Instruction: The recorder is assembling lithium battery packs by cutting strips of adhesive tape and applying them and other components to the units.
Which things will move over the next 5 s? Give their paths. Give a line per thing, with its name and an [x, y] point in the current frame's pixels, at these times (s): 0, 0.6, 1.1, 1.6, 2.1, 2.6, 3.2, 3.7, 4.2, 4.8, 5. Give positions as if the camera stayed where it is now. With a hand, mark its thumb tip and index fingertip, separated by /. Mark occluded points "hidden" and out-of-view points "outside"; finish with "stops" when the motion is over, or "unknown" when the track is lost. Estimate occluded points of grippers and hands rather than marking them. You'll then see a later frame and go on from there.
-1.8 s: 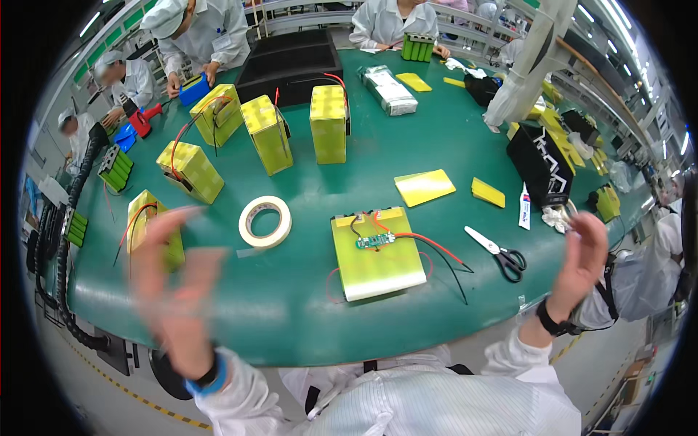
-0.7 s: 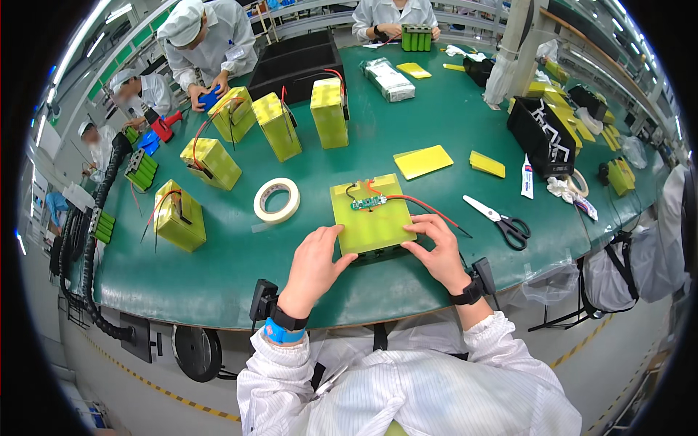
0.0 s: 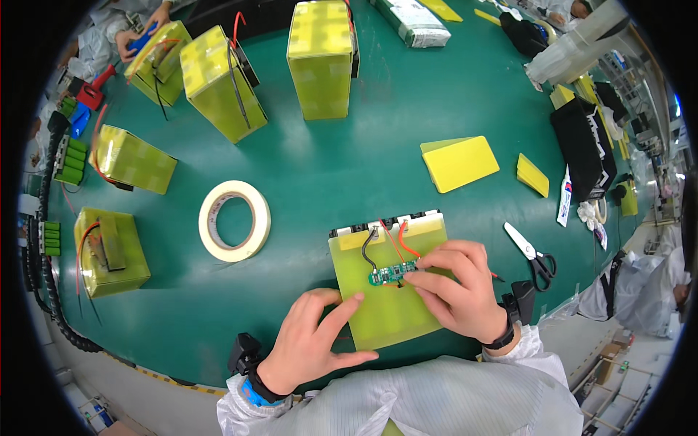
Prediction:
roll of adhesive tape: [234, 221] [234, 221] [234, 221] [234, 221] [237, 215] [231, 222] [237, 344] [237, 346] [226, 346] [231, 339] [231, 337]
black-handled scissors: [532, 256] [532, 256] [532, 256] [532, 256] [529, 248] [528, 253] [347, 381] [206, 327] [221, 357] [317, 391] [302, 381]
left hand: [372, 350]/[360, 297] [376, 356]/[365, 301] [313, 311]/[286, 275] [231, 270]/[209, 243] [214, 263]/[210, 260] [218, 279]/[216, 283] [261, 378]/[258, 382] [264, 386]/[261, 388] [261, 391]/[260, 391] [240, 392]/[242, 393] [239, 390]/[241, 393]
right hand: [421, 288]/[413, 276] [423, 291]/[406, 284] [483, 264]/[489, 260] [509, 284]/[519, 255] [533, 277]/[540, 249] [533, 283]/[540, 253] [369, 395]/[350, 363] [233, 330]/[218, 314] [250, 373]/[238, 349] [330, 406]/[315, 383] [315, 395]/[302, 371]

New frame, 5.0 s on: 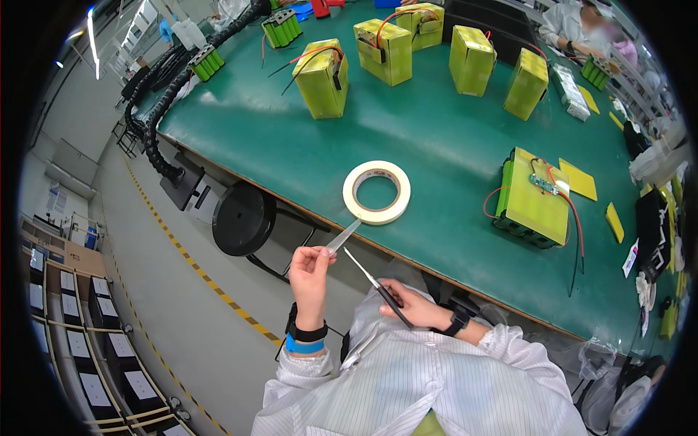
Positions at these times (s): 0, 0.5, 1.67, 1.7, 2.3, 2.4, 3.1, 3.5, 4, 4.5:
black-handled scissors: [380, 289] [363, 265] [364, 284] [365, 284] [368, 286] [369, 287] [363, 201] [353, 190] [364, 195] [380, 281]
left hand: [325, 250]/[322, 254] [324, 248]/[319, 254] [283, 207]/[286, 212] [282, 205]/[286, 211] [284, 203]/[289, 211] [276, 215]/[281, 223] [343, 242]/[339, 241] [347, 249]/[343, 250] [331, 265]/[332, 266] [326, 260]/[327, 261]
right hand: [379, 310]/[378, 288] [363, 291]/[358, 263] [368, 311]/[365, 276] [369, 312]/[365, 278] [370, 313]/[367, 282] [372, 314]/[369, 283] [375, 231]/[389, 190] [368, 216]/[374, 180] [366, 232]/[385, 195] [376, 302]/[378, 280]

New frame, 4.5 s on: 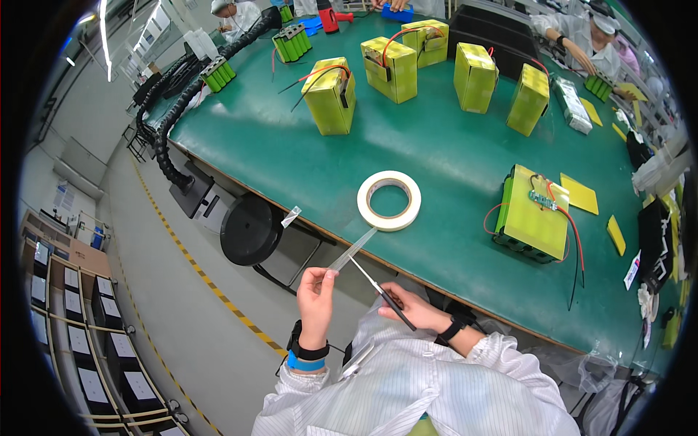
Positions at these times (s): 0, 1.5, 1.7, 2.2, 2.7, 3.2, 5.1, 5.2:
roll of adhesive tape: [389, 201] [388, 202] [388, 202] [388, 202] [388, 202] [387, 202] [371, 221] [371, 221]
black-handled scissors: [382, 293] [377, 278] [377, 279] [375, 283] [386, 316] [391, 302] [370, 277] [370, 277]
left hand: [330, 271]/[331, 272] [277, 200]/[275, 207] [280, 199]/[278, 209] [271, 231]/[283, 236] [358, 258]/[349, 251] [347, 252]/[343, 253] [256, 203]/[262, 208] [257, 201]/[262, 206]
right hand: [378, 313]/[380, 292] [376, 304]/[381, 276] [376, 303]/[380, 278] [374, 309]/[375, 279] [392, 346]/[372, 311] [389, 326]/[381, 302] [369, 301]/[369, 271] [370, 302]/[370, 272]

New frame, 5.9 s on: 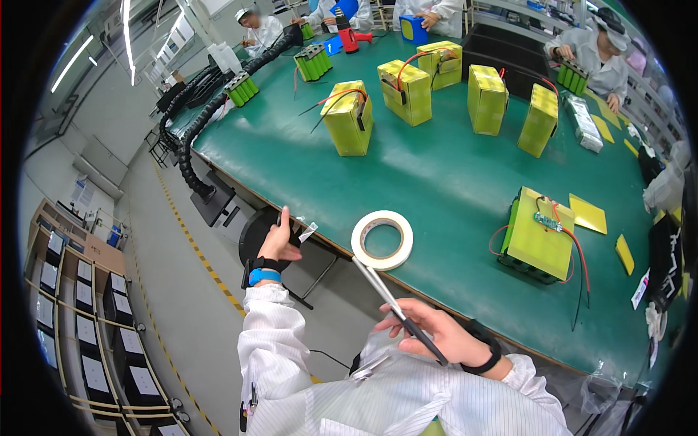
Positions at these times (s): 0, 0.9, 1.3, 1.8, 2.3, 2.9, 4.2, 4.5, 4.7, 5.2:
roll of adhesive tape: [382, 240] [382, 240] [385, 241] [394, 241] [393, 242] [406, 228] [422, 219] stops
black-handled scissors: [401, 315] [395, 208] [376, 216] [387, 213] [387, 214] [414, 200] [368, 318] [367, 317] [365, 316] [358, 310]
left hand: [282, 209]/[281, 234] [292, 207]/[291, 228] [287, 225]/[292, 235] [361, 262]/[367, 259] [364, 262]/[363, 264] [346, 283]/[341, 284] [318, 304]/[318, 305] stops
right hand: [397, 350]/[387, 308] [399, 245]/[410, 206] [401, 229]/[388, 204] [412, 228]/[399, 204] [410, 228]/[397, 204] [431, 220]/[432, 197] [368, 341]/[365, 318] [364, 338]/[363, 315] [363, 338]/[362, 312] [355, 332]/[351, 306]

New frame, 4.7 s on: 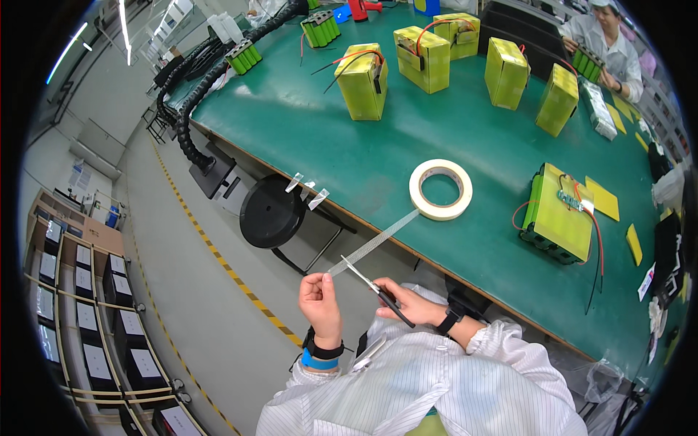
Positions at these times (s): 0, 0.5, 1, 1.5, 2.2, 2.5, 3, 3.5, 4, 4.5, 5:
roll of adhesive tape: [441, 190] [439, 190] [437, 191] [437, 191] [437, 191] [437, 191] [437, 191] [437, 191] [435, 190] [418, 189] [411, 184]
black-handled scissors: [377, 290] [370, 284] [379, 275] [380, 290] [383, 293] [382, 294] [375, 309] [405, 282] [390, 267] [379, 262] hidden
cut strip of clear tape: hidden hidden [319, 261] [331, 205] [333, 204] [332, 205] [332, 205] [332, 205] [332, 205] [332, 205] hidden
right hand: [376, 314]/[373, 286] [368, 307]/[363, 279] [375, 300]/[376, 279] [381, 313]/[379, 285] [382, 316]/[378, 289] [383, 318]/[376, 292] [385, 333]/[373, 301] [402, 306]/[398, 280] [388, 289]/[383, 269] [374, 287]/[372, 271] [375, 282]/[374, 266]

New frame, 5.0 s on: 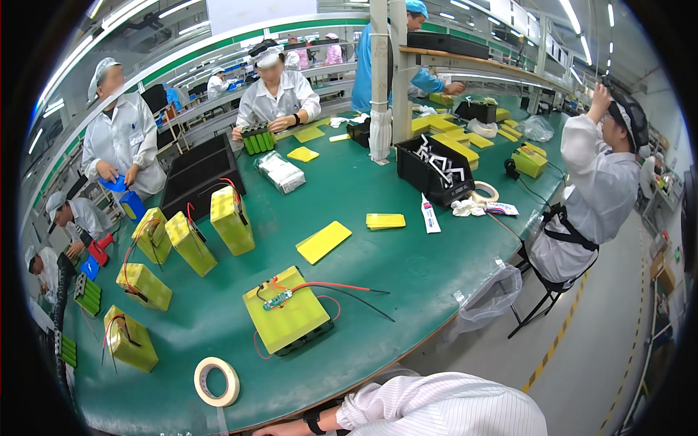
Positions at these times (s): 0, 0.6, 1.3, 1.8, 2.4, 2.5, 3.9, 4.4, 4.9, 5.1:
left hand: outside outside [229, 414]/[213, 409] [228, 416]/[203, 398] [228, 406]/[203, 390] [228, 406]/[202, 389] [258, 396]/[254, 391] [263, 394]/[262, 392] stops
right hand: outside outside outside/[260, 435] outside outside outside outside/[278, 435] outside/[280, 433] outside/[283, 431] outside

